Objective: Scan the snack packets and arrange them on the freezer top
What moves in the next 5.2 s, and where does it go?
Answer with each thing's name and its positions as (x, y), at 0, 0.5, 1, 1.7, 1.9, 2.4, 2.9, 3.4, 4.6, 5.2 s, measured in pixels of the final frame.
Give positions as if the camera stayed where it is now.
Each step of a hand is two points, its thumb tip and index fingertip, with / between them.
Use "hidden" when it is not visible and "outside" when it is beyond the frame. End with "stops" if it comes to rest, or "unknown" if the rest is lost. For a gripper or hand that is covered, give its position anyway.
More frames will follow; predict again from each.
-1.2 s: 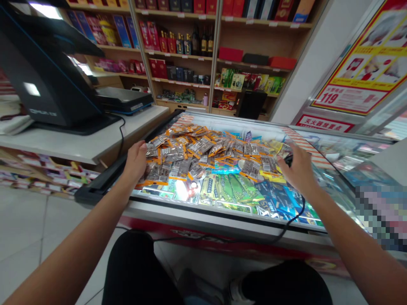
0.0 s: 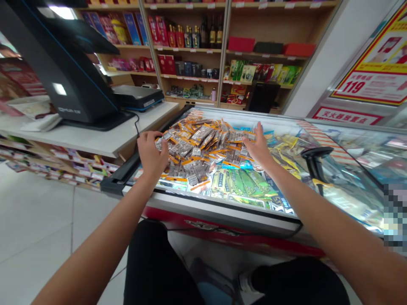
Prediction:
black and yellow barcode scanner: (314, 163) (314, 163) (314, 163) (314, 163) (314, 163) (321, 156) (257, 137) (230, 139) (238, 145) (226, 136)
orange-edged snack packet: hidden hidden hidden hidden hidden hidden (247, 150) (247, 150) (269, 139) (291, 141)
left hand: (165, 142)/(164, 135) (171, 147)/(138, 101) (194, 142)/(197, 155) (222, 140)/(224, 169) (305, 176)/(283, 179) (330, 173)/(310, 160) (263, 131)/(265, 141) (232, 130)/(238, 138) (240, 138)/(242, 151) (227, 123)/(236, 135)
right hand: (243, 138)/(257, 122) (256, 153)/(292, 100) (257, 150)/(247, 141) (359, 137)/(311, 162) (402, 151)/(372, 167) (367, 171)/(361, 178) (325, 150)/(314, 161) (248, 154)/(256, 142) (268, 148)/(275, 137) (240, 164)/(233, 155)

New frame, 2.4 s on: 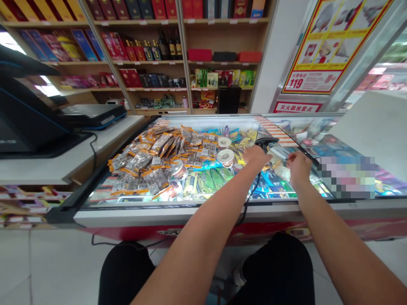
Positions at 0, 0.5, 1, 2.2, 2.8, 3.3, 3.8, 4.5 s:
black and yellow barcode scanner: (264, 145) (200, 139) (178, 144) (187, 149) (173, 142) (181, 148) (187, 153) (190, 155)
orange-edged snack packet: hidden (210, 151) (210, 151) (221, 138) (224, 137) (224, 137) (224, 137) hidden
orange-edged snack packet: hidden hidden (194, 159) (194, 159) (194, 159) (202, 161) (218, 148) (222, 142)
left hand: (272, 157)/(259, 150) (202, 133)/(208, 140) (177, 136)/(188, 142) (185, 142)/(194, 153) (169, 130)/(184, 139) (182, 138)/(191, 152) (188, 148)/(190, 161) (192, 152)/(194, 162)
right hand: (294, 150)/(292, 157) (265, 140)/(260, 150) (207, 154)/(215, 142) (223, 146)/(228, 135) (196, 165)/(191, 158) (202, 162)/(209, 154) (217, 144)/(220, 144) (228, 138)/(233, 136)

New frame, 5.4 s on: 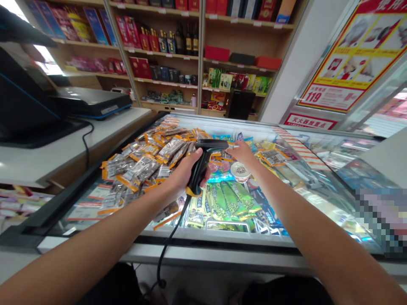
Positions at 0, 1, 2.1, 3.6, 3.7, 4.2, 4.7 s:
black and yellow barcode scanner: (202, 162) (221, 179) (216, 172) (206, 168) (203, 164) (198, 158) (205, 169)
orange-edged snack packet: (230, 152) (251, 152) (291, 158) (302, 165) stops
orange-edged snack packet: hidden hidden hidden (238, 168) (247, 165) (256, 159) (270, 161)
orange-edged snack packet: hidden hidden hidden hidden hidden (220, 153) (231, 160)
left hand: (203, 147)/(213, 164) (226, 175)/(221, 187) (221, 163)/(217, 186) (211, 153)/(216, 172) (206, 147)/(214, 164) (200, 141)/(211, 154) (213, 155)/(211, 175)
right hand: (225, 149)/(231, 144) (253, 150)/(262, 145) (280, 157)/(287, 153) (240, 171)/(238, 173) (248, 166)/(248, 169) (250, 161)/(255, 149) (227, 166)/(223, 153)

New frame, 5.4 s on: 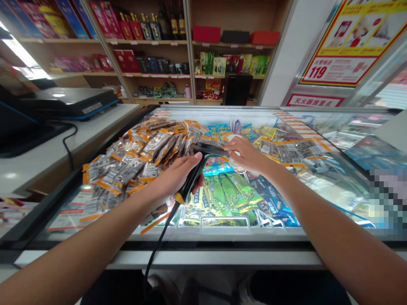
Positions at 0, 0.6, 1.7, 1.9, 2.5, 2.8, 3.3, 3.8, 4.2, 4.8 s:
black and yellow barcode scanner: (196, 168) (205, 175) (181, 150) (185, 157) (190, 162) (178, 149) (169, 144) (172, 147) (180, 154) (198, 175)
orange-edged snack packet: (235, 159) (241, 162) (292, 156) stops
orange-edged snack packet: hidden hidden (204, 149) (216, 154) (218, 157) (246, 155) hidden hidden hidden hidden
orange-edged snack packet: hidden hidden hidden hidden hidden hidden hidden (197, 155) (218, 175) (229, 172)
left hand: (205, 152)/(203, 176) (217, 164)/(210, 185) (179, 132)/(195, 149) (187, 137)/(197, 157) (196, 143)/(202, 163) (174, 129)/(193, 146) (160, 119)/(185, 140) (164, 121)/(188, 143) (178, 132)/(193, 155) (202, 153)/(207, 176)
right hand: (230, 151)/(221, 152) (240, 155)/(225, 158) (210, 166)/(203, 156) (219, 171)/(215, 168) (220, 174)/(215, 171) (235, 155)/(241, 150) (226, 157)/(224, 152) (204, 156)/(203, 163) (226, 168)/(234, 178) (227, 180)/(225, 162)

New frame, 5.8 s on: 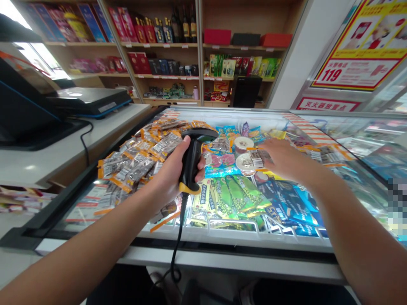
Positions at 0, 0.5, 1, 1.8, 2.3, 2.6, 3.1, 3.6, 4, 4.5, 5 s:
black and yellow barcode scanner: (193, 156) (191, 156) (192, 155) (198, 161) (202, 164) (203, 166) (194, 156) (179, 143) (188, 151) (213, 175) (211, 174)
orange-edged snack packet: (261, 160) (264, 156) (267, 151) (267, 151) (267, 151) (267, 151) hidden hidden hidden hidden hidden
orange-edged snack packet: hidden hidden (217, 151) (229, 161) (229, 163) (229, 164) (244, 162) hidden hidden hidden hidden
orange-edged snack packet: hidden hidden hidden hidden hidden hidden hidden (203, 158) (216, 153) (245, 143) (247, 143)
left hand: (192, 135)/(206, 153) (190, 132)/(203, 153) (190, 133)/(204, 152) (199, 139)/(211, 157) (204, 142)/(214, 163) (209, 144)/(217, 162) (193, 134)/(202, 158) (173, 120)/(192, 138) (188, 129)/(201, 149) (216, 161)/(217, 189) (214, 162)/(213, 192)
right hand: (258, 161)/(251, 152) (246, 155)/(243, 147) (223, 161)/(221, 147) (233, 164)/(230, 156) (228, 177)/(221, 163) (228, 177)/(220, 162) (237, 166)/(239, 158) (211, 152)/(211, 158) (222, 146)/(224, 148) (253, 136)/(254, 135) (253, 136)/(256, 135)

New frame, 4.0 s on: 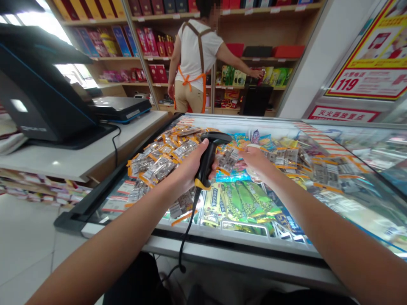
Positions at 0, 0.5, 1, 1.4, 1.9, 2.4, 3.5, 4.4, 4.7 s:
black and yellow barcode scanner: (209, 156) (231, 179) (229, 177) (228, 177) (226, 171) (208, 153) (224, 163) (217, 159) (211, 156)
orange-edged snack packet: (230, 158) (257, 151) (259, 151) (260, 149) (282, 146) hidden hidden hidden hidden
orange-edged snack packet: hidden hidden hidden hidden hidden hidden (259, 149) (306, 147) hidden
left hand: (210, 138)/(220, 155) (235, 166)/(234, 191) (232, 167)/(229, 193) (232, 166)/(230, 190) (228, 158)/(229, 182) (206, 135)/(218, 151) (226, 153)/(231, 170) (219, 144)/(229, 157) (211, 138)/(221, 154)
right hand: (235, 152)/(236, 155) (265, 145)/(266, 144) (265, 145)/(268, 144) (265, 145)/(268, 143) (291, 136)/(290, 132) (260, 147)/(256, 139) (263, 138)/(264, 140) (311, 136)/(313, 134) (285, 137)/(286, 128)

